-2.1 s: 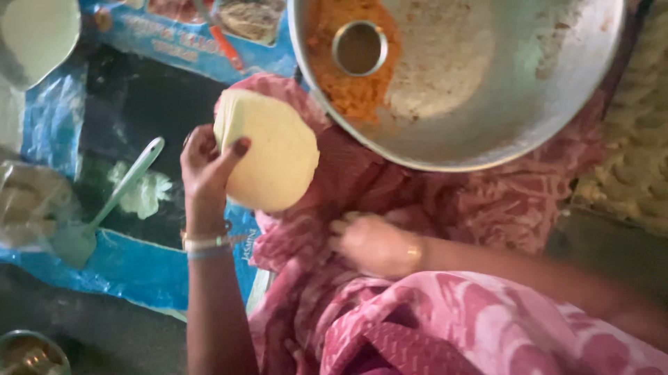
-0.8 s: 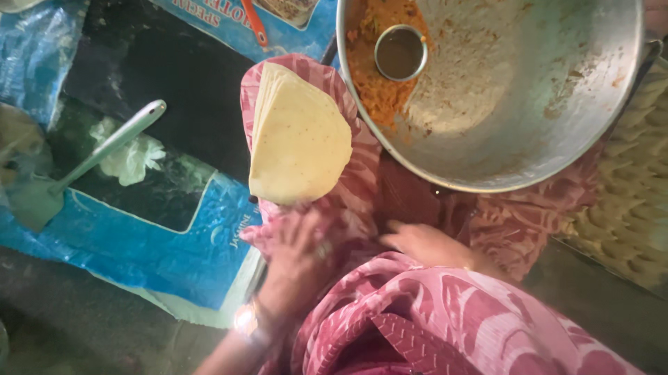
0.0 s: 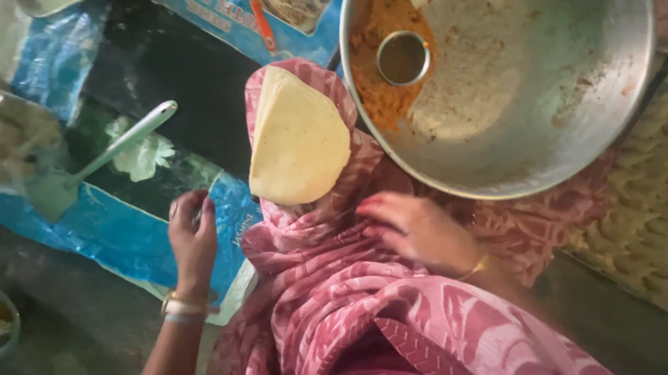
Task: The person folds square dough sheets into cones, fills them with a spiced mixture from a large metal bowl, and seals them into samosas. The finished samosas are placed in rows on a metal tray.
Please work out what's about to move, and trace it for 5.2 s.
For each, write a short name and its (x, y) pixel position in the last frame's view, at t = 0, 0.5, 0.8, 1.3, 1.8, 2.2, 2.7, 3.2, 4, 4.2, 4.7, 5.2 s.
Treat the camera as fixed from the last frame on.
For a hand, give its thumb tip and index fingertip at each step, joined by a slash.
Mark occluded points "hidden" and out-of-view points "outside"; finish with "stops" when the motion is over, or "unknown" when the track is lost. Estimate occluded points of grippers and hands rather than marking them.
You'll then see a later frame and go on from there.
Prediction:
samosa dough wrapper: hidden hidden (321, 150) (257, 226) (330, 156) (340, 158) (369, 169) (431, 175) (423, 169) (412, 168) (441, 161) (414, 153)
left hand: (212, 207)/(208, 199) (299, 127)/(276, 94) (289, 131)/(266, 101) (235, 119)/(295, 94) (277, 112)/(354, 101) (296, 117)/(370, 108) (345, 120)/(407, 117) (388, 168)/(401, 148) (403, 128)/(433, 127) (402, 128)/(425, 113) (439, 122)/(465, 92) (423, 208)/(423, 170)
right hand: (371, 234)/(362, 212) (333, 139)/(338, 111) (336, 140)/(347, 124) (315, 209)/(278, 158) (394, 122)/(403, 109) (380, 133)/(381, 118) (393, 162)/(417, 111) (348, 193)/(346, 167) (450, 154)/(460, 132) (420, 195)/(423, 179) (448, 155)/(435, 147) (453, 209)/(430, 192)

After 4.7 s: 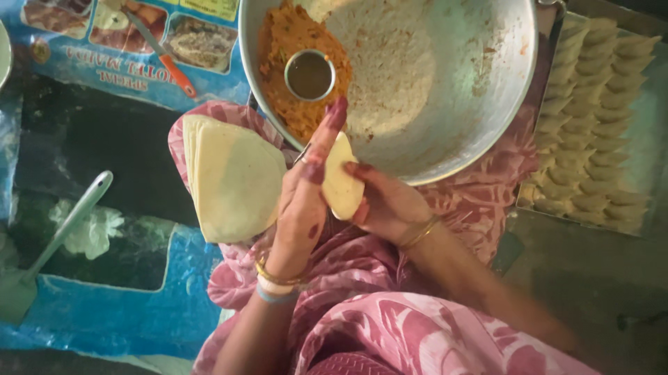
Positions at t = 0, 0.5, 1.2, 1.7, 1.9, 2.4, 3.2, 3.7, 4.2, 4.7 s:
samosa dough wrapper: (342, 179) (319, 176) (216, 199) (255, 178) (261, 178) (288, 173) (320, 220) (276, 185) (268, 182) (276, 175)
left hand: (309, 154)/(338, 113) (348, 223)/(344, 183) (270, 200)/(263, 179) (291, 197)/(277, 176) (295, 194)/(275, 171) (316, 187)/(265, 154) (313, 229)/(316, 164) (297, 190)/(282, 169) (295, 191)/(260, 164) (311, 197)/(290, 152)
right hand: (357, 166)/(343, 162) (355, 226)/(329, 217) (301, 157)/(278, 136) (348, 141)/(332, 127) (333, 147)/(329, 130) (355, 156)/(338, 109) (327, 225)/(309, 213) (291, 144)/(279, 136) (306, 113)/(279, 104) (355, 198)/(304, 183)

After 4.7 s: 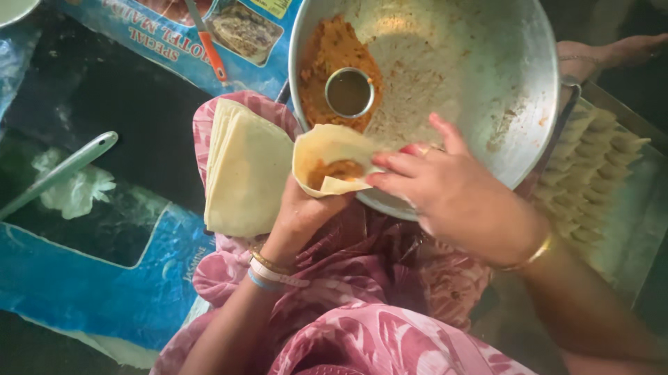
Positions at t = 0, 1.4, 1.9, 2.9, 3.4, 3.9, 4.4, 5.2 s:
samosa dough wrapper: (334, 161) (371, 193) (423, 179) (477, 211) (660, 247) hidden hidden hidden
left hand: (358, 192)/(347, 143) (357, 129)/(410, 98) (368, 144)/(401, 131) (523, 209)/(510, 142) unknown
right hand: (413, 202)/(369, 176) (391, 191)/(423, 169) (489, 142)/(447, 123) (510, 215)/(487, 201) (648, 249)/(654, 242) outside (539, 119)/(525, 94) (302, 203)/(302, 167)

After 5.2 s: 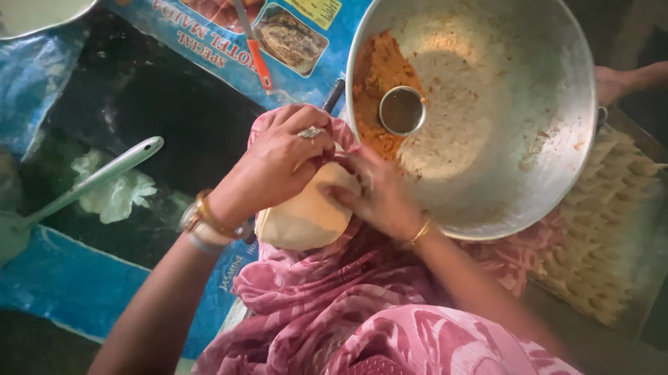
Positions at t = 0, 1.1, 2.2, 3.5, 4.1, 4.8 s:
samosa dough wrapper: (311, 200) (334, 179) (407, 178) (434, 197) (433, 180) (408, 160)
left hand: (316, 164)/(332, 149) (280, 131)/(352, 120) (358, 137)/(412, 143) (422, 160)/(433, 153) (453, 163)/(458, 124) (391, 188)/(399, 146)
right hand: (329, 193)/(333, 156) (392, 147)/(393, 131) (356, 237)/(369, 182) (444, 224)/(450, 211) (441, 180)/(434, 167) (418, 186)/(409, 168)

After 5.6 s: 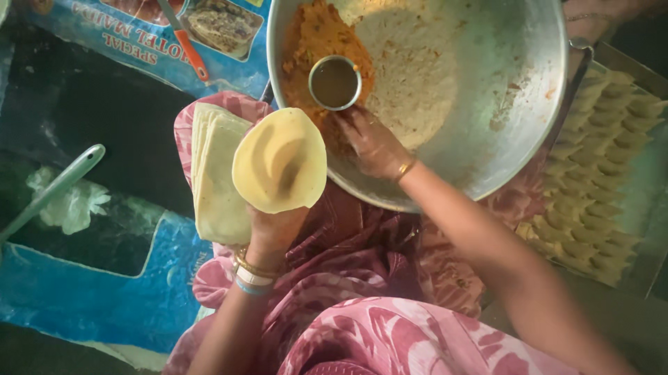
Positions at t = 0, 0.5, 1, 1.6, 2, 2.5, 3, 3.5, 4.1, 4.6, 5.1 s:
samosa dough wrapper: (280, 161) (278, 153) (296, 155) (330, 167) (353, 189) (340, 184) (273, 171) (329, 173) (346, 217) (314, 193) (304, 190)
left hand: (281, 185)/(292, 160) (283, 170)/(276, 137) (330, 166)/(274, 127) (367, 191)/(310, 133) (363, 220)/(346, 144) (369, 214)/(362, 185) (258, 184)/(266, 148) (349, 190)/(312, 140) (344, 235)/(346, 166) (337, 213)/(327, 186) (329, 207)/(306, 163)
right hand: (351, 147)/(336, 111) (372, 134)/(372, 126) (333, 146)/(332, 139) (368, 241)/(339, 190) (372, 237)/(361, 209) (363, 230)/(352, 225) (339, 147)/(329, 132) (374, 178)/(352, 145) (364, 226)/(348, 211) (365, 150)/(336, 132) (352, 127)/(330, 114)

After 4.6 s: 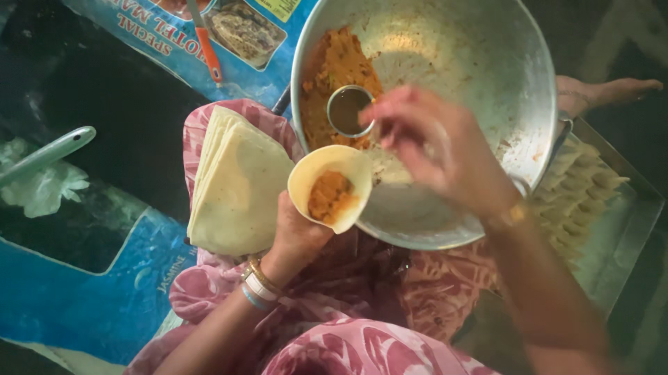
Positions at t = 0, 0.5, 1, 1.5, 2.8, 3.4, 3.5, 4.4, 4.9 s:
samosa dough wrapper: (330, 189) (322, 184) (332, 175) (356, 176) (449, 175) (438, 202) (439, 200) (630, 262) (593, 253)
left hand: (350, 211)/(344, 183) (344, 203)/(329, 158) (352, 205)/(348, 161) (369, 188)/(350, 123) (368, 132)/(397, 124) (411, 152)/(465, 166) (414, 151)/(465, 164) unknown
right hand: (394, 152)/(371, 131) (375, 131)/(356, 115) (419, 206)/(370, 186) (369, 245)/(364, 209) (517, 156)/(481, 124) (578, 177)/(547, 131) (571, 187)/(541, 148) (620, 265)/(626, 265) (653, 244)/(650, 245)

